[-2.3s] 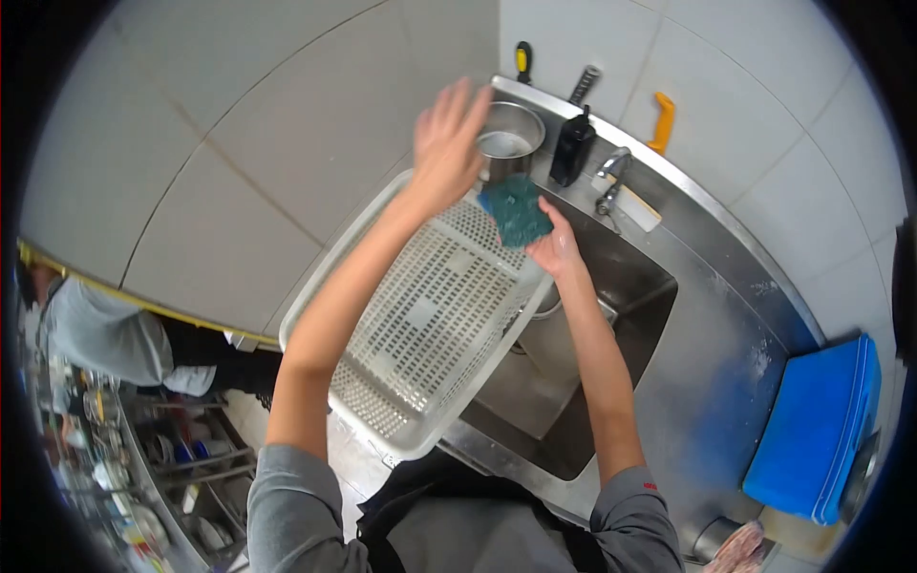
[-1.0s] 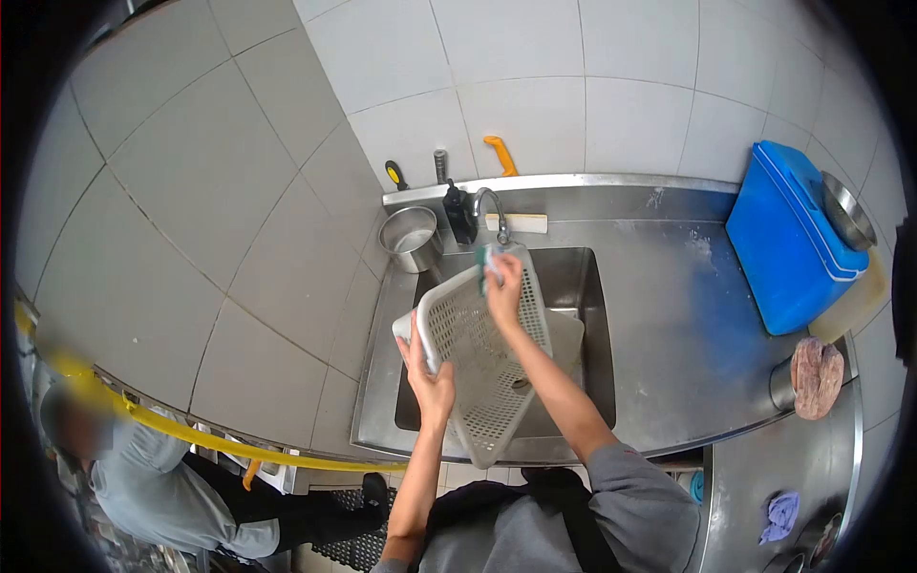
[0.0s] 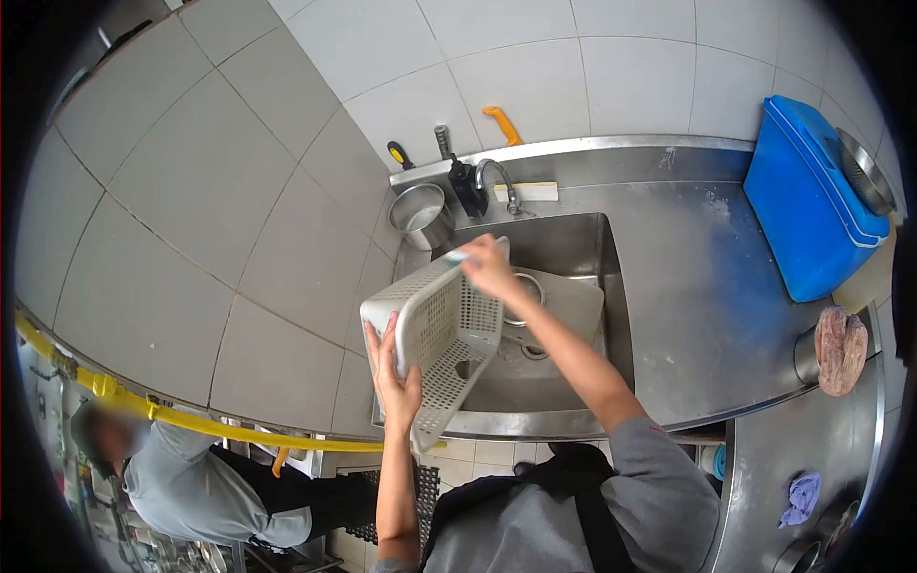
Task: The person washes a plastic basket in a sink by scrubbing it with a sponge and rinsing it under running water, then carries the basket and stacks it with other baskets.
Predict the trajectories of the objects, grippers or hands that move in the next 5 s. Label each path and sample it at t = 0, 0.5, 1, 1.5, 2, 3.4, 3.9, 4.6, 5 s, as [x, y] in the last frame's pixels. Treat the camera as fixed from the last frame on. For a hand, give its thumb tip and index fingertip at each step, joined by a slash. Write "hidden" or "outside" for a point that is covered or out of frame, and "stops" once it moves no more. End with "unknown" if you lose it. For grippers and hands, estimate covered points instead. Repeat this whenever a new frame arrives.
white perforated plastic basket: [441, 338] [427, 349] [417, 347] [431, 349] [441, 339] [449, 317] [480, 299] [486, 305] [474, 315]
green and blue scouring sponge: [460, 256] [416, 266] [344, 345] [372, 330] [429, 279] [472, 160] [368, 257] [438, 224] [472, 202]
left hand: [409, 366]/[399, 323] [380, 384]/[352, 345] [366, 397]/[335, 364] [379, 393]/[348, 360] [371, 369]/[372, 337] [391, 412]/[380, 392] [409, 305]/[391, 285] [427, 292]/[415, 258] [427, 305]/[418, 282]
right hand: [455, 274]/[445, 260] [430, 282]/[417, 258] [359, 348]/[342, 325] [377, 339]/[356, 316] [422, 300]/[410, 280] [464, 151]/[477, 156] [359, 255]/[370, 233] [428, 201]/[418, 190] [461, 188]/[451, 180]

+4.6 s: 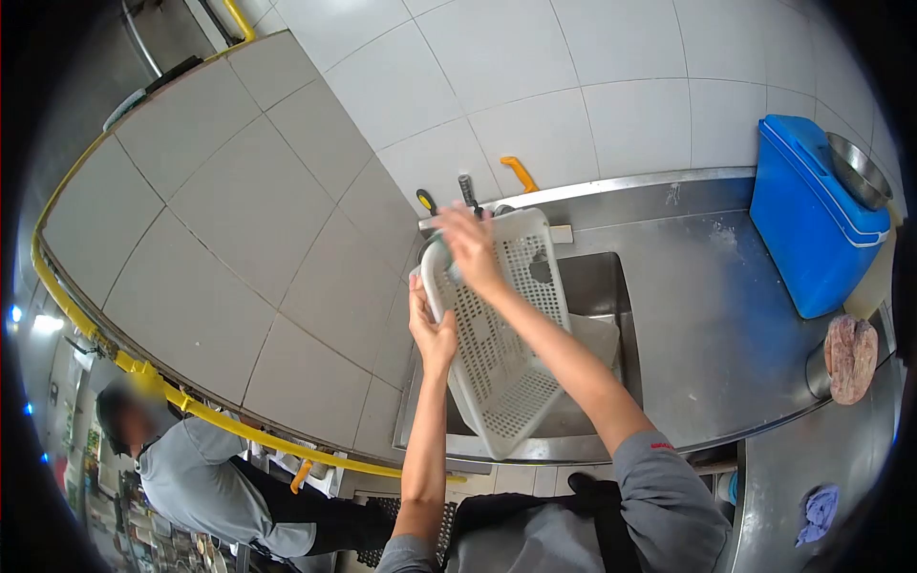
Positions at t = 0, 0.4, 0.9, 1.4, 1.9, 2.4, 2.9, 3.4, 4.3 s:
white perforated plastic basket: [497, 329] [485, 337] [458, 329] [486, 332] [486, 373] [460, 383] [452, 385] [455, 390] [436, 386]
green and blue scouring sponge: [454, 258] [484, 241] [471, 231] [391, 321] [442, 311] [474, 305] [497, 300] [463, 353] [424, 391]
left hand: [445, 315]/[436, 286] [444, 325]/[437, 305] [431, 360]/[414, 351] [430, 370]/[394, 337] [445, 401]/[431, 381] [423, 438]/[407, 424] [409, 447]/[392, 437] [404, 436]/[390, 433] [428, 452]/[410, 453]
right hand: [446, 239]/[438, 230] [475, 229]/[467, 222] [457, 208]/[464, 220] [381, 345]/[397, 332] [427, 290]/[430, 293] [453, 293]/[453, 296] [494, 277]/[497, 288] [454, 328]/[459, 332] [432, 386]/[430, 385]

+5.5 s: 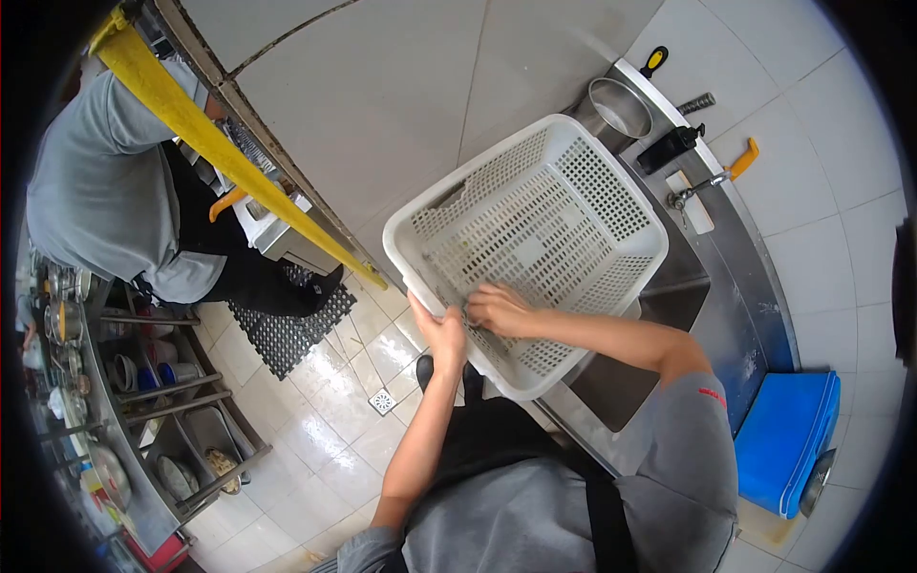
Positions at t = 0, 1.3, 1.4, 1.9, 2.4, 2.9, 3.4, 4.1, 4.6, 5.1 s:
white perforated plastic basket: [524, 255] [525, 246] [526, 246] [530, 241] [534, 242] [536, 240] [533, 242] [540, 246] stops
green and blue scouring sponge: [474, 309] [453, 237] [516, 183] [541, 192] [530, 251] [470, 214] [524, 177] [461, 304] [444, 288] [460, 309]
left hand: [449, 306]/[415, 275] [451, 302]/[418, 271] [451, 301]/[418, 271] [452, 306]/[421, 279] [454, 304]/[422, 279] [459, 304]/[428, 278] [459, 303]/[425, 274] [451, 286]/[426, 276] [437, 282]/[424, 273] [446, 285]/[423, 276]
right hand: [472, 308]/[468, 305] [472, 237]/[467, 230] [510, 203]/[506, 193] [538, 216]/[536, 196] [543, 261]/[542, 246] [483, 233]/[471, 214] [512, 196]/[514, 191] [456, 304]/[451, 298] [447, 289]/[447, 288] [475, 326]/[467, 322]

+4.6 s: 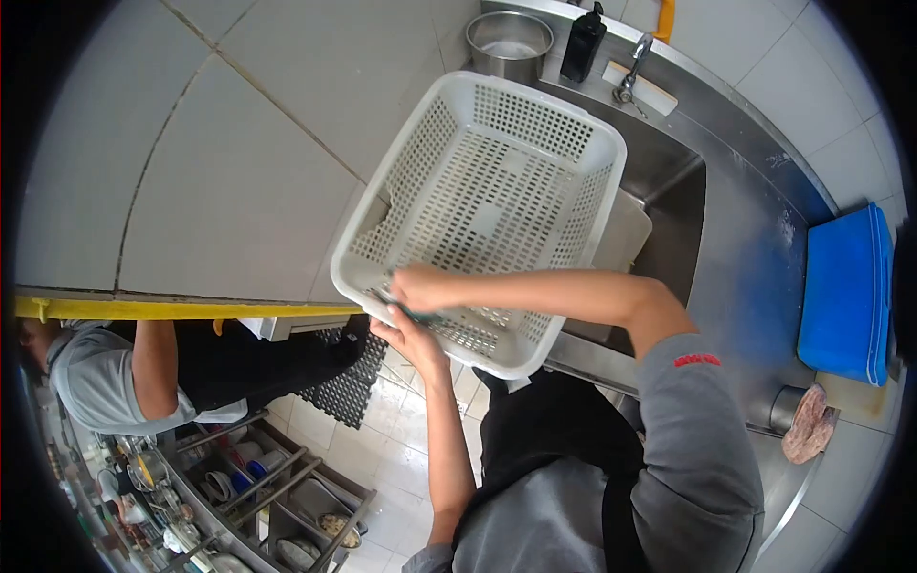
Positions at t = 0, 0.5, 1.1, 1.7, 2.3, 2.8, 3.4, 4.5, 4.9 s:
white perforated plastic basket: [481, 222] [481, 224] [484, 232] [478, 227] [484, 233] [538, 243] [534, 273] [501, 228] [500, 224]
green and blue scouring sponge: [408, 305] [429, 319] [499, 337] [506, 310] [616, 210] [637, 188] [486, 146] [424, 156] [425, 145]
left hand: [391, 307]/[382, 302] [403, 304]/[383, 305] [407, 314]/[381, 307] [409, 315]/[384, 312] [435, 326]/[406, 327] [455, 355]/[443, 350] [394, 293]/[380, 267] [368, 286]/[353, 261] [367, 278]/[354, 255]
right hand: [410, 305]/[412, 303] [450, 328]/[443, 327] [509, 331]/[508, 328] [516, 302]/[513, 298] [604, 204]/[619, 195] [623, 195]/[632, 166] [483, 169]/[483, 135] [430, 167]/[424, 144] [439, 157]/[431, 148]

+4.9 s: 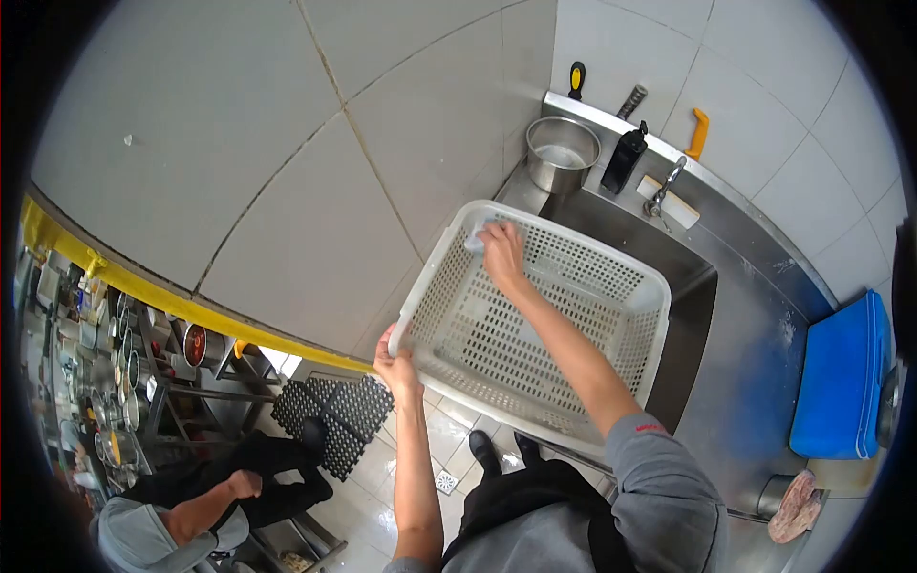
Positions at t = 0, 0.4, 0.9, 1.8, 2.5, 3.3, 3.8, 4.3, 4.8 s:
green and blue scouring sponge: [477, 238] [480, 240] [487, 248] [436, 352] [434, 345] [446, 305] [489, 248] [442, 342] [439, 342]
left hand: [407, 347]/[399, 324] [408, 344]/[403, 320] [410, 342]/[404, 318] [401, 319]/[406, 310] [387, 320]/[402, 311] [409, 328]/[402, 306] stops
right hand: [488, 251]/[482, 241] [489, 248]/[482, 234] [486, 270]/[485, 264] [423, 344]/[423, 336] [425, 338]/[423, 332] [456, 307]/[448, 302] [491, 254]/[487, 249] [427, 337]/[425, 330] [426, 335]/[423, 327]

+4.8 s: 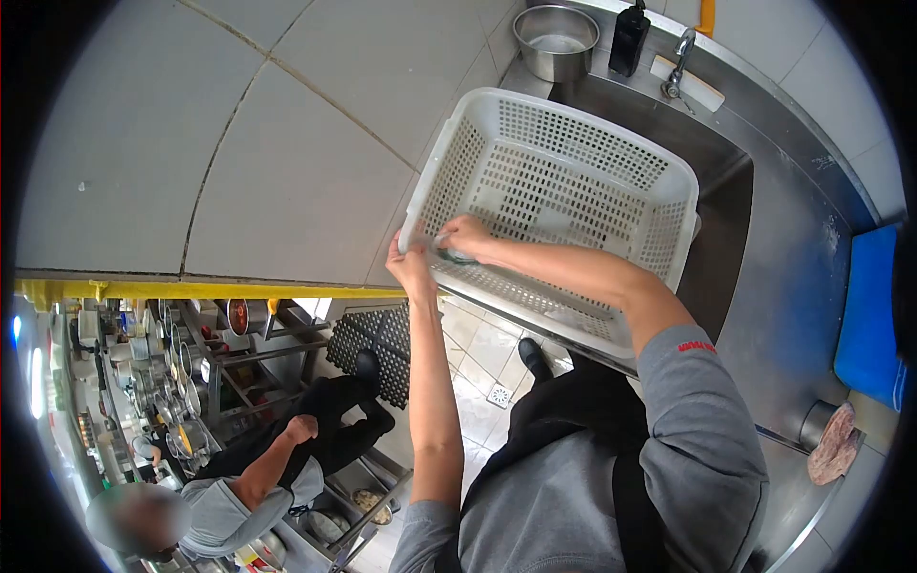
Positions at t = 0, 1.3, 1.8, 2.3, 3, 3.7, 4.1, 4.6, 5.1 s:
white perforated plastic basket: [552, 218] [536, 202] [543, 234] [513, 221] [505, 215] stops
green and blue scouring sponge: [454, 254] [550, 180] [469, 233] [474, 185] [480, 195] [484, 184] [493, 146] [491, 183] [461, 209]
left hand: [418, 241]/[409, 224] [464, 302]/[449, 305] [494, 329]/[455, 310] [449, 294]/[410, 279] stops
right hand: [439, 249]/[436, 241] [547, 182]/[544, 165] [485, 241]/[466, 246] [477, 194]/[469, 192] [477, 185]/[475, 181] [466, 217]/[463, 216] [494, 134]/[488, 124] [495, 189]/[487, 180] [472, 200]/[466, 199]

